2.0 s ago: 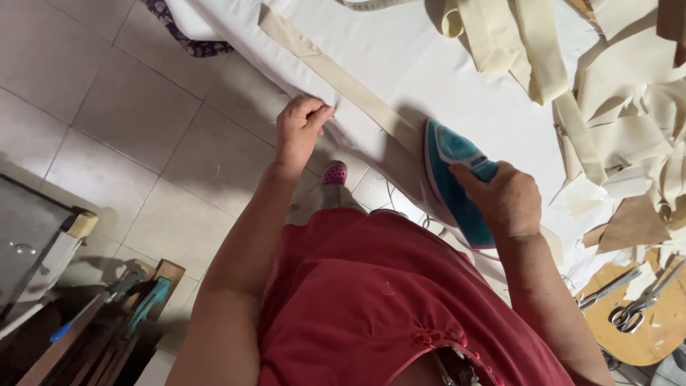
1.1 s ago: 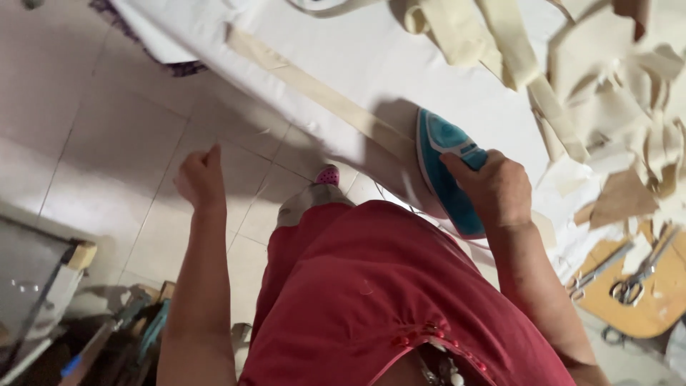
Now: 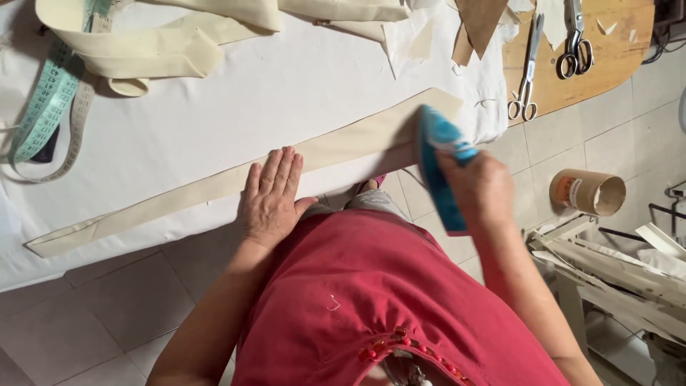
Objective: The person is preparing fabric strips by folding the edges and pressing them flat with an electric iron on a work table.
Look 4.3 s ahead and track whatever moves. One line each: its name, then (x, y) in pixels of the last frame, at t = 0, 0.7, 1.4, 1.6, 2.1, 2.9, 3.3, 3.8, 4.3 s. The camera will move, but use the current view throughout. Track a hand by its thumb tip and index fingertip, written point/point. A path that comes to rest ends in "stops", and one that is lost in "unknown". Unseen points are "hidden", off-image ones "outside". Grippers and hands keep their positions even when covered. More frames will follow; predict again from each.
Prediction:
blue and white electric iron: (445, 166) (432, 151) (468, 146) (487, 163) (399, 154) (459, 217) (498, 217) (463, 156) (462, 142)
left hand: (319, 197)/(300, 156) (365, 183)/(359, 133) (368, 183)/(361, 134) (370, 182)/(363, 134) (348, 159)/(350, 130) (358, 157)/(354, 131) (442, 159)/(435, 127) (424, 145)/(418, 132) (368, 132)/(352, 131)
right hand: (440, 156)/(467, 173) (430, 137)/(459, 155) (470, 124)/(477, 154) (490, 144)/(495, 175) (403, 144)/(425, 156) (461, 212)/(479, 224) (508, 212)/(522, 226) (469, 148)/(489, 154) (476, 125)/(490, 145)

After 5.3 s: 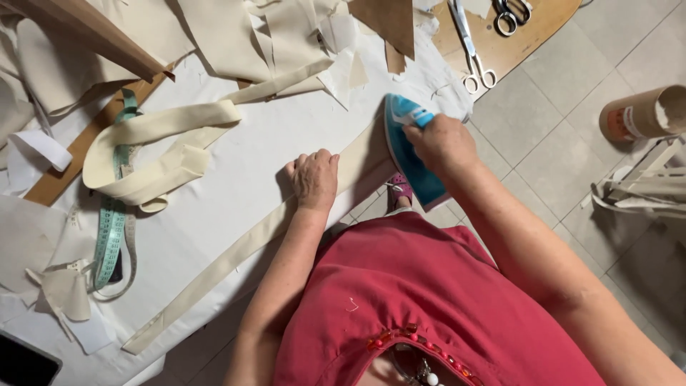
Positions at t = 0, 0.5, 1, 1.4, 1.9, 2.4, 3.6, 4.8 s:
blue and white electric iron: (414, 147) (537, 150) outside outside outside stops
long pale yellow fabric necktie: (155, 148) (155, 148) (155, 148) (155, 148) (155, 148) (155, 148) (227, 164) (465, 170)
left hand: (339, 156)/(329, 164) (348, 153)/(337, 148) (428, 151)/(419, 105) (379, 181)/(359, 178) (352, 187)/(350, 182) (305, 183)/(308, 190) (259, 193)/(264, 186) unknown
right hand: (408, 127)/(430, 140) (525, 130)/(543, 146) outside outside outside (398, 116)/(388, 93) (326, 228)/(299, 211) (354, 210)/(343, 202)

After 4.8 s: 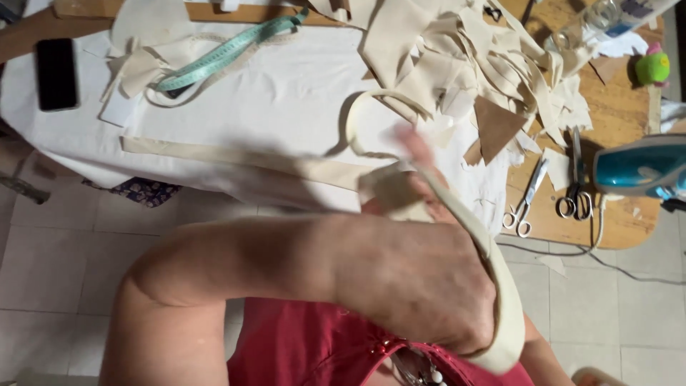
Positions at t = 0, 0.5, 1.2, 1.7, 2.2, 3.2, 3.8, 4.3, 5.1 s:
long pale yellow fabric necktie: (461, 214) (251, 137) (275, 137) (278, 141) (291, 148) (291, 144) (308, 137) (307, 140) (290, 145)
right hand: (360, 192)/(358, 182) (362, 247)/(364, 246) (428, 162)/(426, 161) (442, 171)/(447, 168) (486, 169)/(485, 152) (464, 165)/(467, 170) (371, 175)/(395, 143) (411, 183)/(440, 157) (436, 195)/(457, 176)

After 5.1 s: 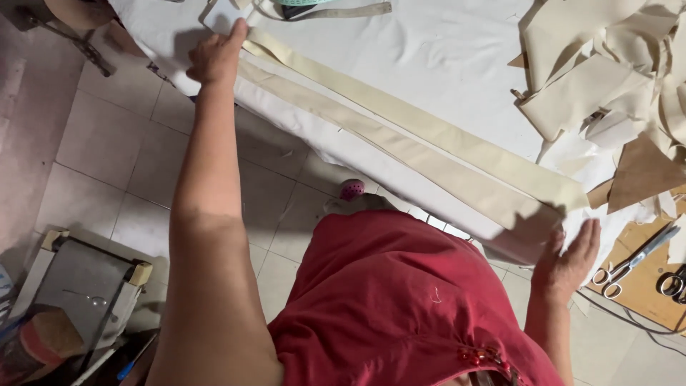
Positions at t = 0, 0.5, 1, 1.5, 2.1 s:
long pale yellow fabric necktie: (413, 120) (409, 119) (405, 120) (459, 127) (459, 127)
left hand: (242, 24)/(239, 44) (251, 42)/(242, 42) (239, 48)/(227, 44) (277, 51)/(281, 42) (440, 204)/(458, 173)
right hand: (563, 235)/(593, 220) (535, 210)/(568, 194) (594, 275)/(626, 271) (597, 305)/(644, 307) (547, 228)/(573, 242)

